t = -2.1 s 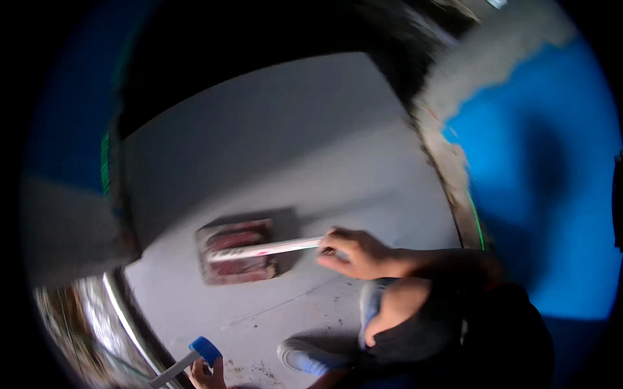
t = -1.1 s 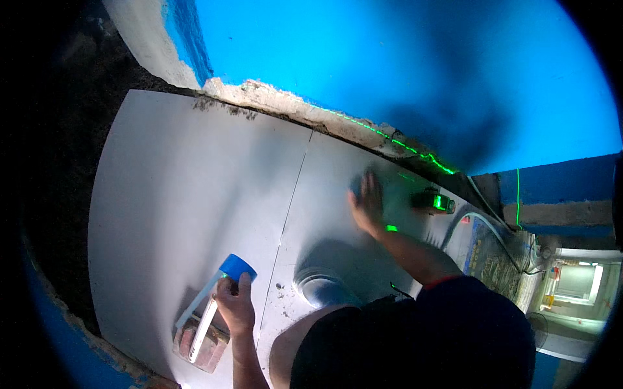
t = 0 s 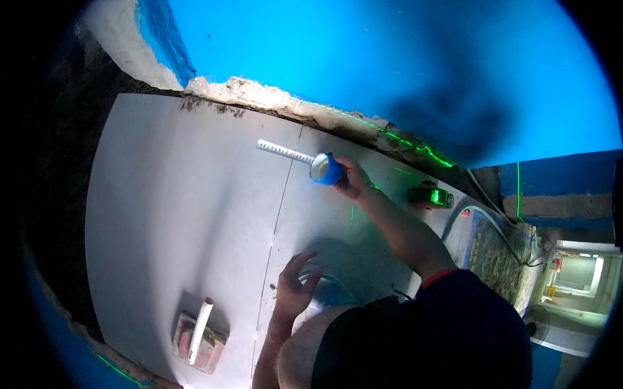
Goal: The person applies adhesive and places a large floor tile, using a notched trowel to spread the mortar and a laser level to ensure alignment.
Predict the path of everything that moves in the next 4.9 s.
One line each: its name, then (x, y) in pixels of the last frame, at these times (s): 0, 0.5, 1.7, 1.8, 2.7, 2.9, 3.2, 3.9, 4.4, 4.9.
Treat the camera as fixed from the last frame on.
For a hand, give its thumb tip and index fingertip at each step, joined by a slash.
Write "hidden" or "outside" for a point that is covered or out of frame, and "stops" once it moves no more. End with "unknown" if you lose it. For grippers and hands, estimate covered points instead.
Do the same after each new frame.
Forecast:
rubber tile beater with white handle: (199, 339) (199, 339) (199, 339) (199, 339) (199, 339) (199, 339) (199, 339) (199, 339) (199, 339) (166, 334)
ruler height gauge with blue round base: (323, 168) (330, 184) (313, 156) (314, 157) (191, 161) (157, 149) (112, 131) stops
left hand: (319, 271)/(315, 253) (292, 267)/(288, 257) (280, 276)/(276, 266) (284, 276)/(279, 267) (291, 271)/(277, 260) (287, 268)/(272, 256) (308, 281)/(299, 271) (310, 280)/(308, 274) (321, 288)/(305, 281) (307, 288)/(290, 284)
right hand: (337, 155)/(326, 158) (330, 187)/(341, 173) (310, 173)/(316, 171) (310, 174)/(317, 172) (197, 177)/(201, 173) (156, 164)/(157, 156) (182, 185)/(178, 171) (216, 271)/(219, 265) (197, 323)/(210, 308) (190, 320)/(198, 311)

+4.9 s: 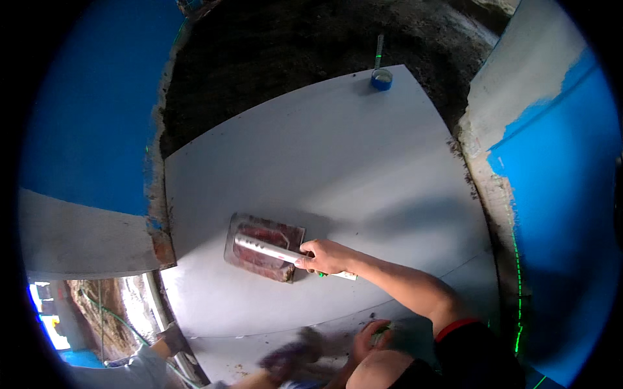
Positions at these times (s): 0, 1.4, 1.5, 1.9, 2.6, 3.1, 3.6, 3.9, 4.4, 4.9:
rubber tile beater with white handle: (267, 249) (381, 234) (381, 234) (381, 234) (461, 236) (438, 93) (365, 95) (368, 101) (371, 131) (311, 197)
ruler height gauge with blue round base: (381, 78) (329, 116) (279, 145) (202, 158) stops
left hand: (393, 338)/(386, 324) (286, 229)/(259, 225) (289, 230)/(261, 226) (291, 227)/(264, 223) (287, 227)/(260, 214) (248, 300)/(219, 281) (249, 299)/(215, 281) (245, 299)/(210, 280) (249, 297)/(215, 278) (249, 306)/(216, 287)
right hand: (297, 264)/(307, 265) (336, 124)/(337, 119) (288, 152)/(287, 146) (223, 168)/(219, 159) (476, 273)/(477, 283) (455, 185)/(465, 158) (407, 138)/(413, 162) (417, 112)/(419, 142) (428, 169)/(432, 197) (381, 240)/(392, 259)

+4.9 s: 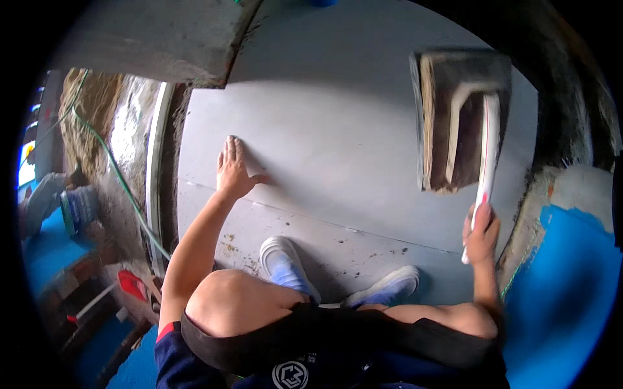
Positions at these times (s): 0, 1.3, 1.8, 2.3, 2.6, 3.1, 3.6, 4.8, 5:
rubber tile beater with white handle: (464, 124) (261, 155) (235, 149) (210, 155) (184, 173) (214, 161) (302, 159) (403, 168) (460, 195)
left hand: (266, 178)/(236, 139) (247, 196)/(212, 182) unknown
right hand: (480, 202)/(465, 220) (352, 184)/(370, 199) (324, 175)/(349, 186) (295, 172)/(324, 179) (271, 169)/(305, 179) (313, 176)/(341, 187) (374, 206)/(387, 213) (423, 213)/(412, 236) (450, 246)/(438, 251)

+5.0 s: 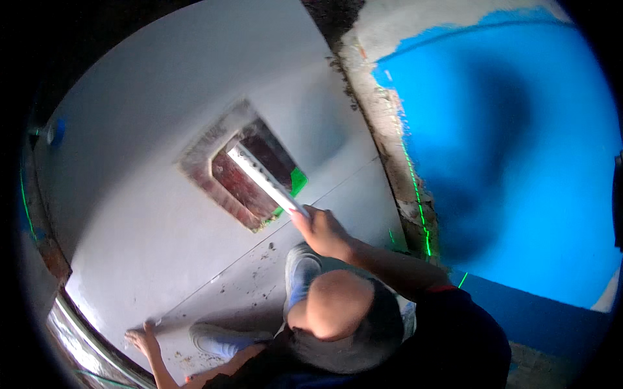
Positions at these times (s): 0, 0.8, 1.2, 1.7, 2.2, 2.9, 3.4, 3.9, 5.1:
rubber tile beater with white handle: (245, 169) (350, 129) (279, 106) (127, 87) (90, 125) (62, 176) (62, 129) (89, 68) (227, 36)
right hand: (293, 212)/(296, 221) (370, 183)/(359, 187) (336, 156)/(335, 177) (177, 116)/(205, 137) (119, 147)/(149, 149) (70, 154)/(99, 162) (85, 126)/(108, 137) (118, 77)/(145, 99) (253, 24)/(253, 42)

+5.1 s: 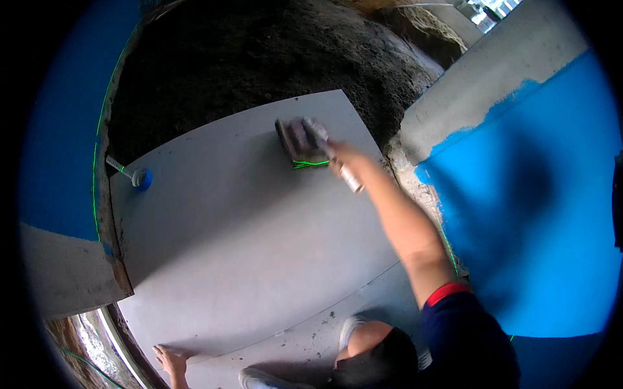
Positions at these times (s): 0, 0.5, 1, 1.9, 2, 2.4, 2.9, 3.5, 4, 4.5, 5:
rubber tile beater with white handle: (307, 143) (281, 143) (191, 173) (178, 213) (166, 192) (172, 224) (182, 279) (205, 304) (217, 292) (247, 258) (245, 258)
left hand: (190, 357)/(155, 346) (190, 360)/(155, 351) (193, 359)/(156, 353) (194, 354)/(159, 349) (196, 352)/(160, 346) (197, 353)/(160, 347) (197, 352)/(161, 346) (194, 349)/(158, 343) (193, 344)/(158, 338) (218, 322)/(233, 321) (167, 343)/(150, 340)
right hand: (328, 137)/(327, 150) (300, 143)/(302, 155) (220, 167)/(235, 186) (196, 203)/(215, 213) (199, 199)/(222, 213) (203, 219)/(225, 232) (216, 272)/(244, 283) (250, 312)/(265, 305) (255, 294)/(272, 290) (277, 256)/(303, 264) (262, 255)/(284, 262)

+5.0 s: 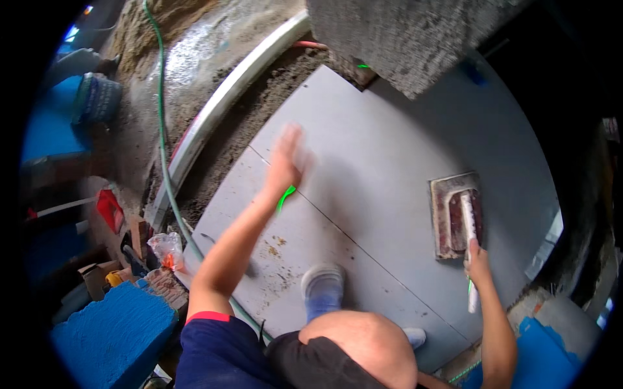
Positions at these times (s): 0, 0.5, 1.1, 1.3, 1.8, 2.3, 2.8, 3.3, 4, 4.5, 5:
rubber tile beater with white handle: (458, 218) (423, 194) (382, 196) (393, 196) (431, 199) (401, 169) (380, 171) (399, 196) (486, 249) (493, 215) (507, 173)
left hand: (307, 156)/(296, 130) (330, 207)/(298, 174) (317, 206)/(291, 177) (252, 158)/(248, 154) (255, 145)/(249, 147) (257, 146)/(249, 149) (251, 147)/(251, 148) (241, 151)/(242, 150) (330, 164)/(320, 141) (371, 192)/(353, 158) (370, 191)/(350, 155)
right hand: (475, 239)/(468, 257) (436, 221)/(436, 238) (401, 222)/(410, 236) (415, 222)/(424, 238) (460, 253)/(458, 266) (433, 215)/(436, 226) (413, 217)/(418, 228) (426, 220)/(433, 235) (478, 271)/(471, 280) (492, 237)/(487, 248) (520, 189)/(512, 198)

